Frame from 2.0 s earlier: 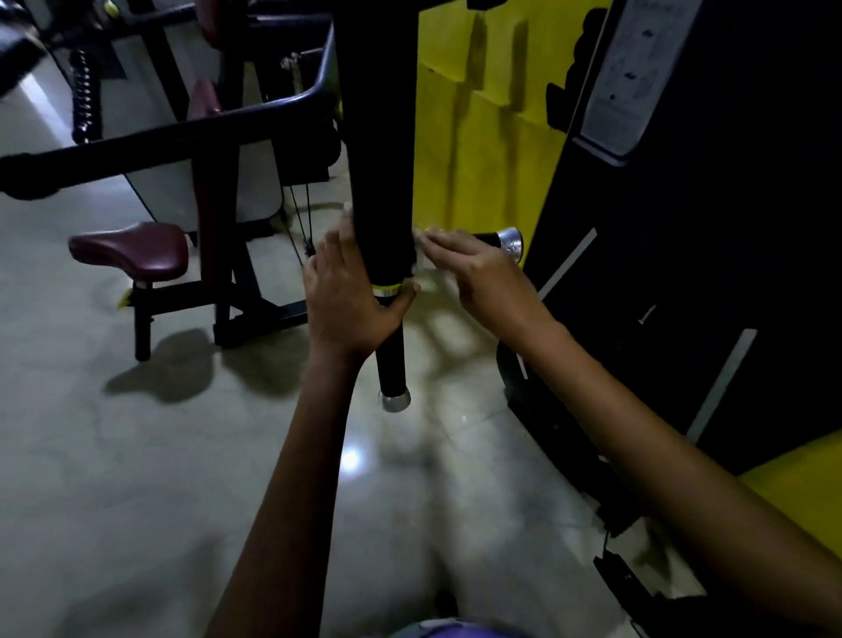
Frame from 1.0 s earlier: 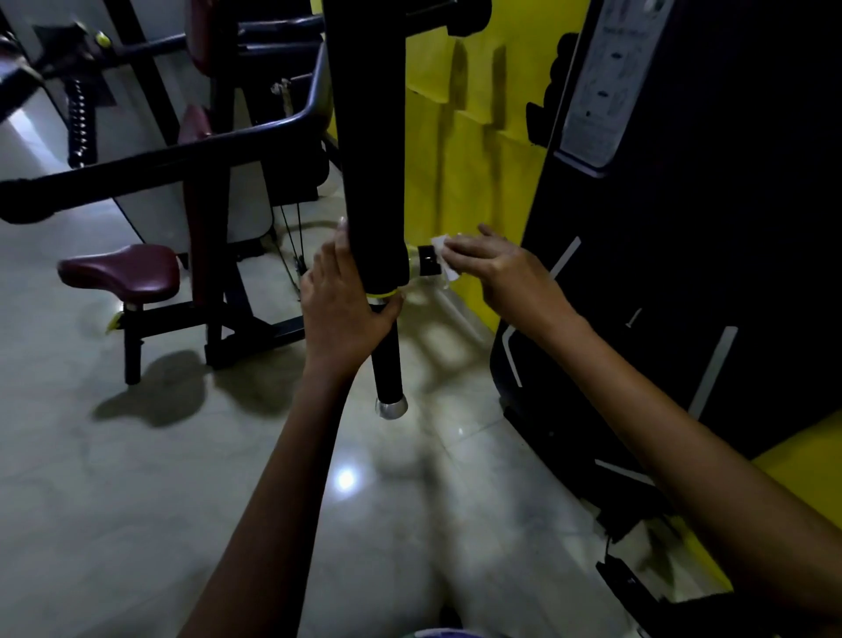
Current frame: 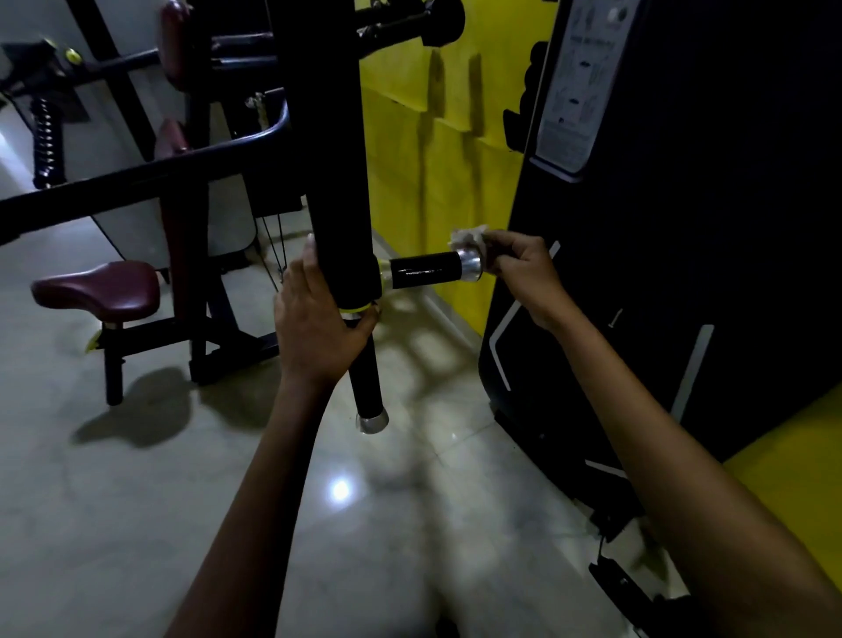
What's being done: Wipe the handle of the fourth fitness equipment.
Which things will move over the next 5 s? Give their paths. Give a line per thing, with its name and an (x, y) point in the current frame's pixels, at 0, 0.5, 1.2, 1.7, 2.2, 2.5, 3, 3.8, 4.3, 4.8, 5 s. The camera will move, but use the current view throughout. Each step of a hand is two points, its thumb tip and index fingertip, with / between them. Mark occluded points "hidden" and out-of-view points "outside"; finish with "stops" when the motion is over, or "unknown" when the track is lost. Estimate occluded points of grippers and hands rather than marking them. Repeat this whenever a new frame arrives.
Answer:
crumpled white wipe: (470, 239) (514, 257) (458, 260) (448, 265) (440, 269) (396, 296) (404, 297) (429, 296) (470, 238) (394, 252) (436, 254)
left hand: (374, 305)/(309, 245) (376, 306)/(309, 250) (376, 305)/(313, 248) (374, 305)/(312, 248) (370, 320)/(316, 244) (366, 324)/(317, 244) (364, 330)/(316, 245) stops
right hand: (486, 261)/(469, 241) (514, 277)/(504, 257) (479, 295)/(459, 259) (452, 280)/(453, 261) (445, 281)/(450, 253) (415, 296)/(414, 269) (422, 308)/(416, 284) (441, 287)/(450, 281) (463, 246)/(463, 232) (404, 248)/(399, 246) (443, 247)/(444, 251)

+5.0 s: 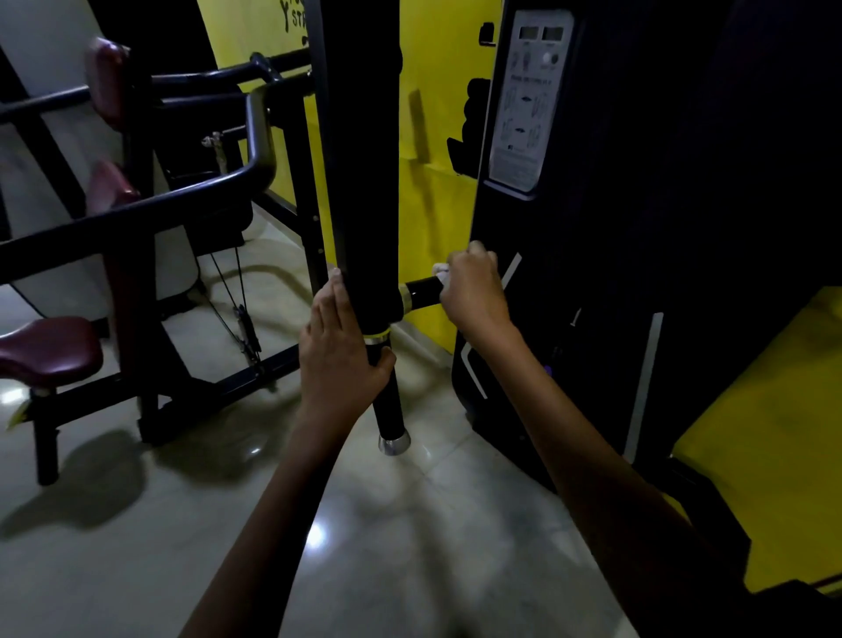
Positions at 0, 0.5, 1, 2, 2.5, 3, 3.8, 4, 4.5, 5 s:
crumpled white wipe: (442, 274) (397, 338) (382, 386) (383, 413) (384, 365) (396, 350) (405, 399) (409, 410) (414, 429) (400, 417)
left hand: (386, 355)/(335, 278) (375, 347)/(339, 281) (344, 332)/(338, 292) (342, 334)/(337, 294) (345, 340)/(339, 295) (346, 343)/(338, 296) (348, 339)/(337, 293) (348, 336)/(338, 293) (345, 337)/(336, 293) (338, 341)/(335, 294)
right hand: (450, 267)/(448, 271) (406, 350)/(400, 336) (390, 398)/(388, 387) (382, 419)/(379, 412) (397, 384)/(395, 371) (392, 348)/(388, 331) (408, 414)/(389, 404) (416, 414)/(404, 417) (417, 421)/(408, 424) (419, 423)/(408, 407)

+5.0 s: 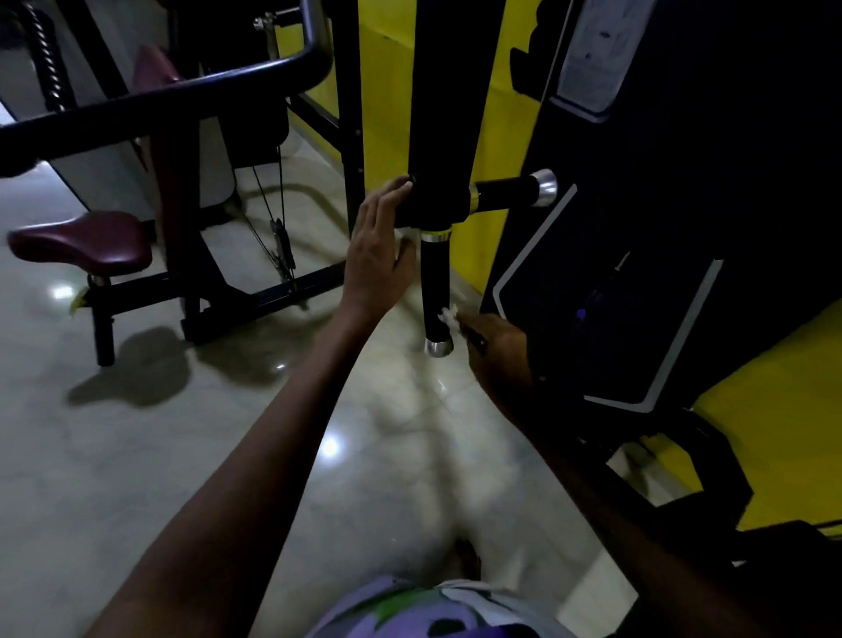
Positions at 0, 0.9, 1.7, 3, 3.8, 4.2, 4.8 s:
crumpled white wipe: (450, 320) (416, 267) (445, 363) (458, 295) (544, 166) (486, 197) (490, 196)
left hand: (401, 234)/(402, 184) (387, 237)/(407, 182) (442, 307)/(411, 250) (473, 320)/(415, 297) (452, 280)/(425, 272) (448, 284)/(420, 271) (446, 287)/(417, 273)
right hand: (468, 327)/(458, 312) (413, 273)/(415, 263) (444, 369)/(436, 355) (471, 303)/(455, 290) (556, 188)/(543, 160) (534, 225)/(491, 203) (537, 226)/(492, 202)

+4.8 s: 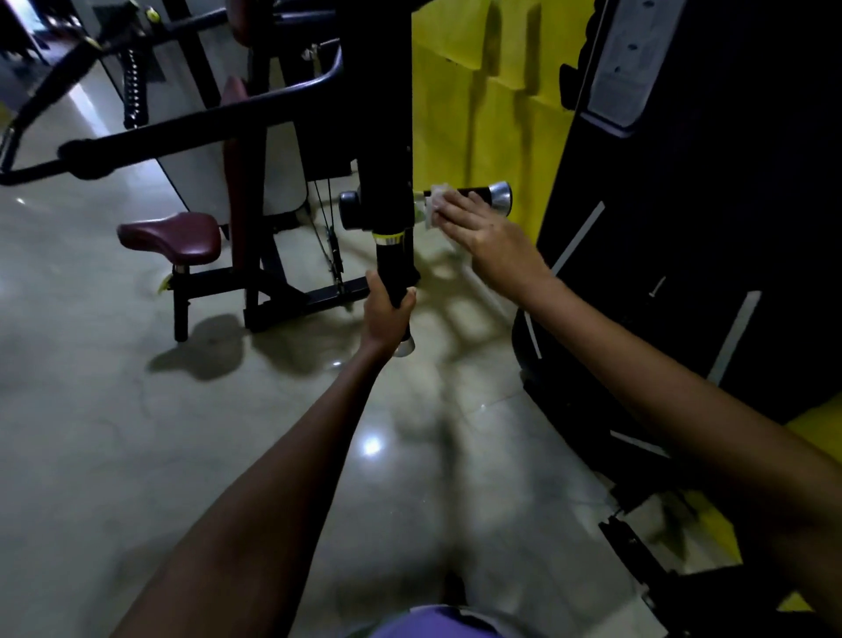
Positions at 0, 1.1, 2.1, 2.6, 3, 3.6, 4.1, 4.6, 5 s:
crumpled white wipe: (435, 205) (421, 191) (512, 178) (493, 181) (503, 197) (500, 204) (491, 181) (512, 207) (449, 180)
right hand: (479, 236)/(442, 212) (445, 254)/(415, 204) (547, 220)/(519, 173) (496, 195)/(480, 187) (497, 204)/(487, 203) (512, 208)/(498, 209) (489, 173)/(478, 190) (526, 201)/(502, 205) (472, 206)/(460, 196)

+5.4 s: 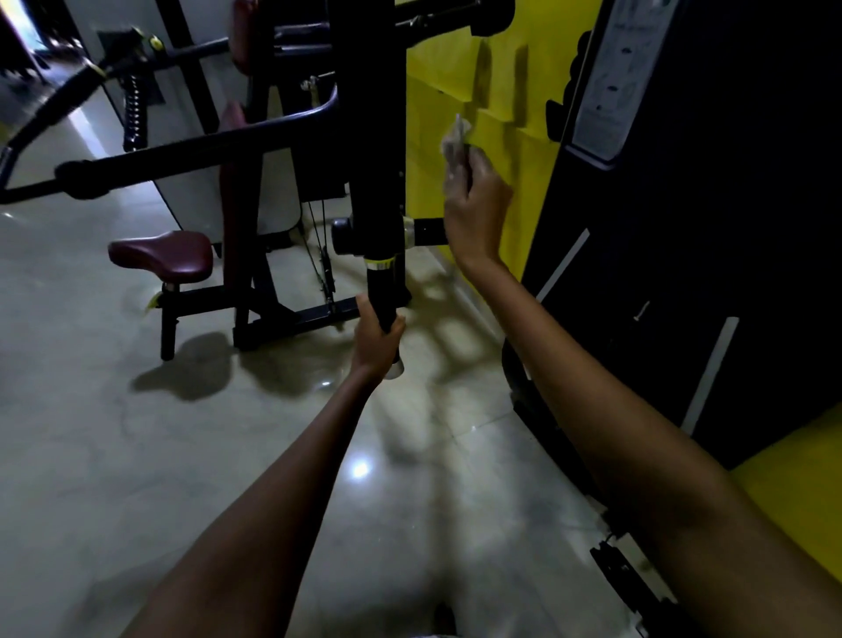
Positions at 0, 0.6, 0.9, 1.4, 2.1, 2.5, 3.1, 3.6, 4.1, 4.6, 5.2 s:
crumpled white wipe: (455, 142) (410, 221) (454, 207) (427, 218) (449, 220) (417, 221) (418, 228) (505, 221) (451, 230) (496, 235) (360, 291)
left hand: (398, 316)/(374, 296) (399, 316)/(375, 299) (399, 316)/(377, 302) (398, 318)/(377, 300) (403, 317)/(381, 300) (399, 319)/(377, 300) (400, 319)/(376, 296) (399, 320)/(378, 300) (399, 318)/(377, 298) (399, 319)/(375, 294) (362, 379)/(319, 350)
right hand: (461, 157)/(445, 168) (446, 260)/(411, 227) (488, 214)/(459, 181) (418, 248)/(411, 216) (492, 228)/(451, 206) (453, 237)/(416, 216) (464, 235)/(420, 217) (544, 230)/(497, 214) (494, 242)/(449, 231) (490, 253)/(487, 231) (381, 291)/(362, 275)

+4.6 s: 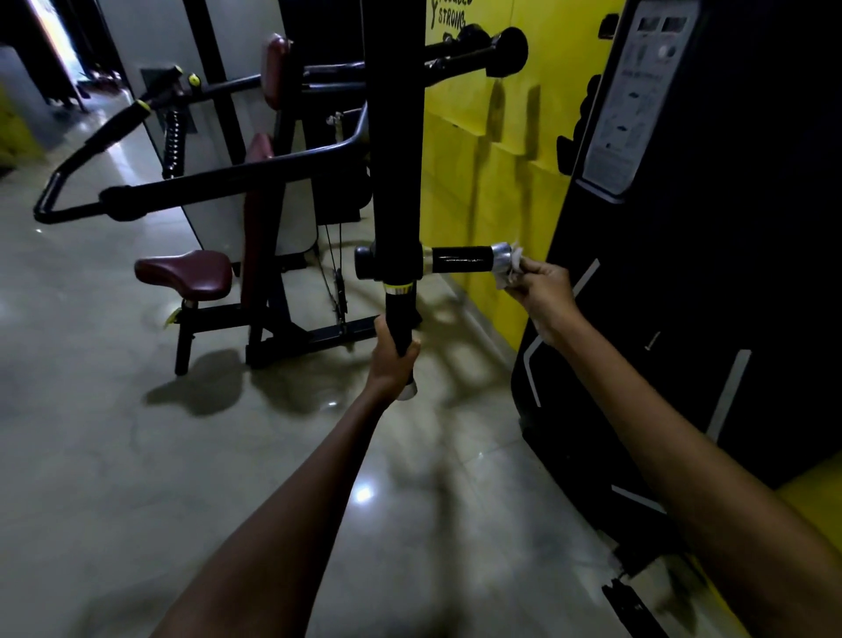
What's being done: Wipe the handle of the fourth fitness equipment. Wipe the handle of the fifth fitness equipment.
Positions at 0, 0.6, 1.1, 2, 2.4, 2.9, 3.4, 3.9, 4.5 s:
crumpled white wipe: (509, 266) (378, 315) (221, 356) outside outside outside outside outside outside
left hand: (414, 343)/(391, 318) (376, 400)/(334, 370) (191, 447)/(156, 428) outside outside outside outside outside outside
right hand: (503, 282)/(500, 261) (398, 315)/(381, 300) (230, 359)/(223, 349) outside outside outside outside outside outside

